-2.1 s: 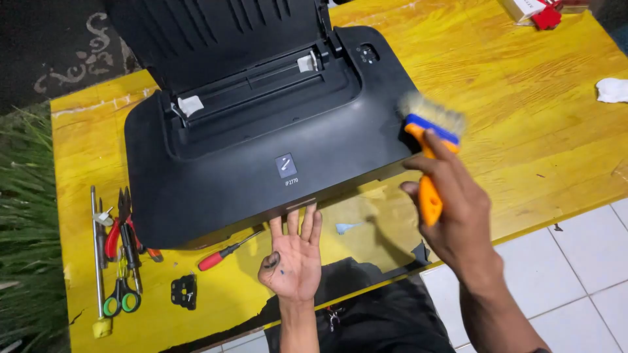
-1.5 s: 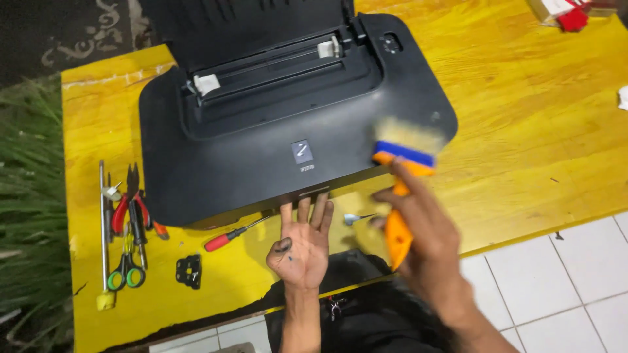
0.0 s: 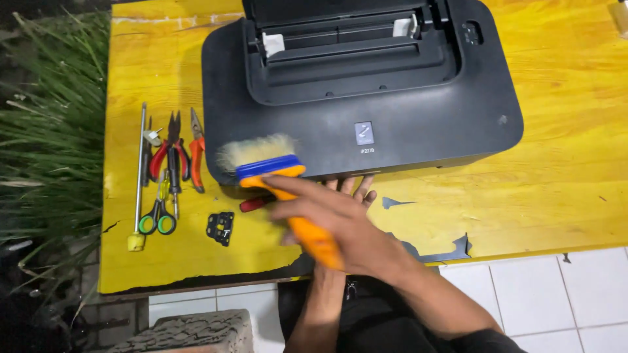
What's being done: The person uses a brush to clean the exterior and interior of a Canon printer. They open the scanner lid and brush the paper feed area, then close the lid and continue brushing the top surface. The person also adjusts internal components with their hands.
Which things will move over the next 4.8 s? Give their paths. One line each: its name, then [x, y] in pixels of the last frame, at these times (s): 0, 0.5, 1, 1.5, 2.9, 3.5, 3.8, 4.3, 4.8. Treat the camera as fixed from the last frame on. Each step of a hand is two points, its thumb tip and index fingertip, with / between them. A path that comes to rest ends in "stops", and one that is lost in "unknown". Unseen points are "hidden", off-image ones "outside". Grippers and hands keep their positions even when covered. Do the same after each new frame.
orange-handled paintbrush with blue band: [280, 191] [409, 218] [384, 197] [377, 193] stops
black Canon printer top cover: [361, 106] [361, 106] [361, 106] [361, 106] [362, 95] [374, 74] [379, 49] [378, 40] [387, 10]
left hand: [325, 194]/[341, 175] [332, 212]/[347, 183] [354, 205]/[338, 182] [342, 194]/[328, 177] [365, 179]/[367, 131] [344, 139]/[368, 108] [372, 117]/[373, 81] [358, 113]/[379, 101] [371, 85]/[395, 66]
right hand: [285, 231]/[273, 218] [451, 203]/[428, 182] [424, 197]/[409, 194] [447, 188]/[458, 168] [457, 135]/[459, 116] [468, 146]/[513, 76] [491, 112]/[489, 65] [509, 97]/[496, 58] [420, 104]/[426, 59]

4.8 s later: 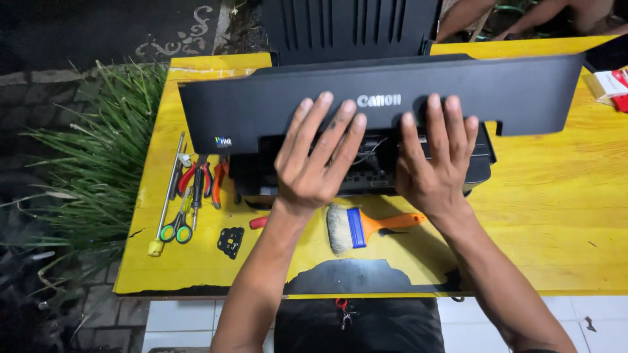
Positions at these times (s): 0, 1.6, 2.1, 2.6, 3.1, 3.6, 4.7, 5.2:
orange-handled paintbrush with blue band: [371, 225] [371, 225] [371, 225] [371, 225] [371, 225] [371, 225] [402, 211] [414, 156]
black Canon printer top cover: [375, 78] hidden hidden hidden [340, 33] stops
right hand: [401, 147]/[404, 113] [345, 128]/[357, 97] [345, 126]/[356, 99] [348, 129]/[360, 95] [396, 134]/[415, 103] [395, 144]/[415, 110] [419, 216]/[419, 205] [428, 145]/[429, 138]

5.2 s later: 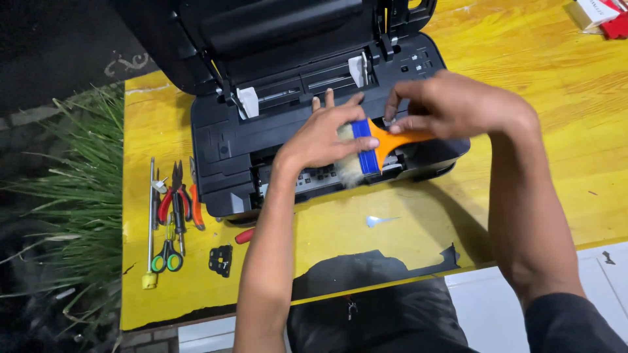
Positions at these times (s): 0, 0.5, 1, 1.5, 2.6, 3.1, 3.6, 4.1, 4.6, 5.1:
orange-handled paintbrush with blue band: [385, 142] [380, 90] [446, 44] [398, 24] [393, 23] [385, 17] [395, 25] [391, 35] [391, 32] [490, 3]
left hand: [374, 142]/[361, 141] [356, 105]/[351, 77] [381, 122]/[363, 92] [378, 123]/[361, 96] [374, 121]/[362, 96] [379, 119]/[364, 94] stops
right hand: [396, 129]/[397, 119] [424, 81]/[378, 76] [417, 54]/[433, 37] [394, 38]/[413, 12] [390, 39]/[396, 14] [380, 30]/[383, 11] [385, 33]/[396, 6] [383, 39]/[396, 10] [382, 41]/[392, 16] [477, 8]/outside

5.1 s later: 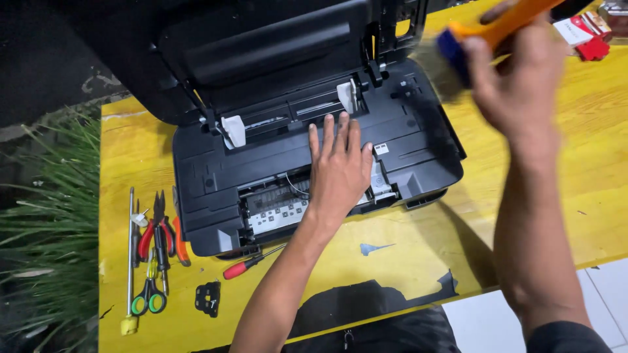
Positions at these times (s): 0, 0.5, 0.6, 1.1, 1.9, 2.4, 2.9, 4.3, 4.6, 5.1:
orange-handled paintbrush with blue band: [479, 37] [468, 32] [440, 37] [421, 43] [464, 30] [446, 41] [446, 42] [420, 64] [446, 55] [485, 39]
left hand: [371, 147]/[356, 122] [381, 124]/[361, 118] [386, 118]/[361, 109] [385, 119]/[362, 112] [384, 118]/[359, 114] [384, 119]/[359, 114] [383, 120]/[360, 112] [384, 122]/[359, 105] [400, 136]/[357, 113] [416, 142]/[358, 110]
right hand: [465, 41]/[483, 23] [458, 31]/[473, 21] [440, 40]/[445, 30] [428, 58]/[423, 40] [464, 39]/[459, 21] [459, 38]/[447, 27] [438, 47]/[444, 28] [420, 66]/[421, 58] [438, 58]/[445, 50] [489, 32]/[485, 26]

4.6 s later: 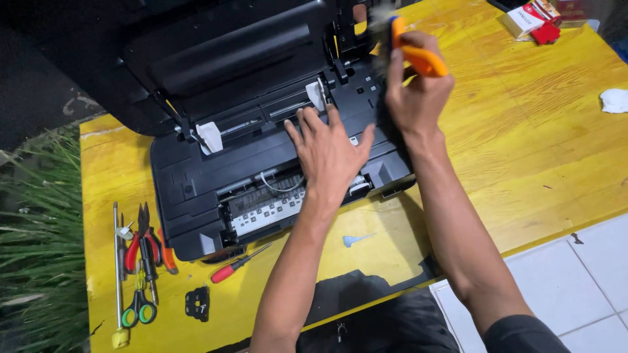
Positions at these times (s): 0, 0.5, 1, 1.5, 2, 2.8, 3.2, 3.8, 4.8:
orange-handled paintbrush with blue band: [402, 46] [438, 29] [436, 22] [434, 141] [460, 133] [379, 199] [291, 224] [332, 182] [159, 129]
left hand: [370, 126]/[328, 109] [385, 131]/[328, 105] [381, 134]/[318, 101] [328, 150]/[338, 110] [331, 145]/[336, 112] [335, 146]/[327, 108] [329, 128]/[312, 85] [326, 130]/[323, 104] [270, 173]/[259, 162]
right hand: [395, 49]/[400, 41] [441, 21]/[437, 16] [427, 20]/[435, 11] [437, 139]/[423, 139] [483, 137]/[455, 133] [375, 196]/[366, 202] [294, 220]/[287, 220] [342, 190]/[328, 185] [153, 136]/[150, 128]

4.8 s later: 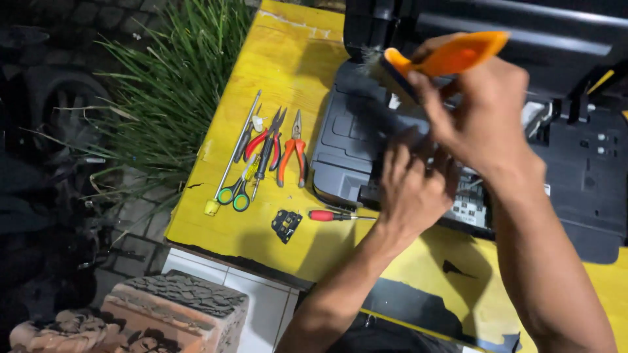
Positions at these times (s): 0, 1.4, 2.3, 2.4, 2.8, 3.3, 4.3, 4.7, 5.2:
orange-handled paintbrush with blue band: [424, 69] [337, 130] [384, 61] [374, 75] [378, 67] [383, 66] [469, 38] [514, 29] [499, 35]
left hand: [450, 167]/[448, 151] [430, 186]/[427, 188] [443, 173]/[413, 143] [447, 173]/[419, 135] [456, 168]/[418, 130] [449, 174]/[418, 139] [501, 168]/[454, 122] [504, 134]/[460, 84] [506, 135]/[465, 83]
right hand: [412, 71]/[418, 62] [333, 130]/[331, 121] [391, 77]/[385, 66] [381, 95]/[374, 80] [394, 83]/[378, 72] [380, 86]/[369, 79] [465, 52]/[487, 31] [508, 50]/[529, 15] [497, 59]/[512, 13]

